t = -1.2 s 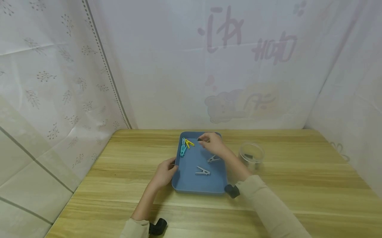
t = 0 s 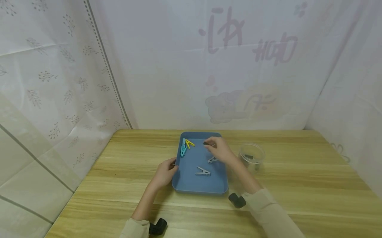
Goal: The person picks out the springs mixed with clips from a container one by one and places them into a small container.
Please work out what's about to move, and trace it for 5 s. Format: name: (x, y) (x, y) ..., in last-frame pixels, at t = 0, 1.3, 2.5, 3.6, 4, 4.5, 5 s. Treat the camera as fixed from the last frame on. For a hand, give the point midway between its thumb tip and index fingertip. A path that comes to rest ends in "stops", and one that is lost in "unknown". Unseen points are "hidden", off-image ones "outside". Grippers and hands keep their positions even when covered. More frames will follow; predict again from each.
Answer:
small dark spring: (205, 143) (210, 148) (211, 150) (217, 148) (219, 147) (223, 146) (225, 146)
right hand: (211, 145) (216, 149) (218, 152) (223, 149) (226, 149) (230, 147) (232, 146)

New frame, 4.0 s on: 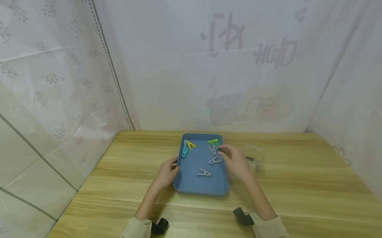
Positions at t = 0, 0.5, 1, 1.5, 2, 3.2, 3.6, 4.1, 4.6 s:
small dark spring: (219, 149) (223, 148) (225, 148) (226, 147) (230, 146) (250, 144) (252, 145) (253, 148) (252, 150)
right hand: (226, 151) (230, 149) (232, 149) (233, 148) (236, 147) (256, 146) (259, 147) (259, 150) (258, 152)

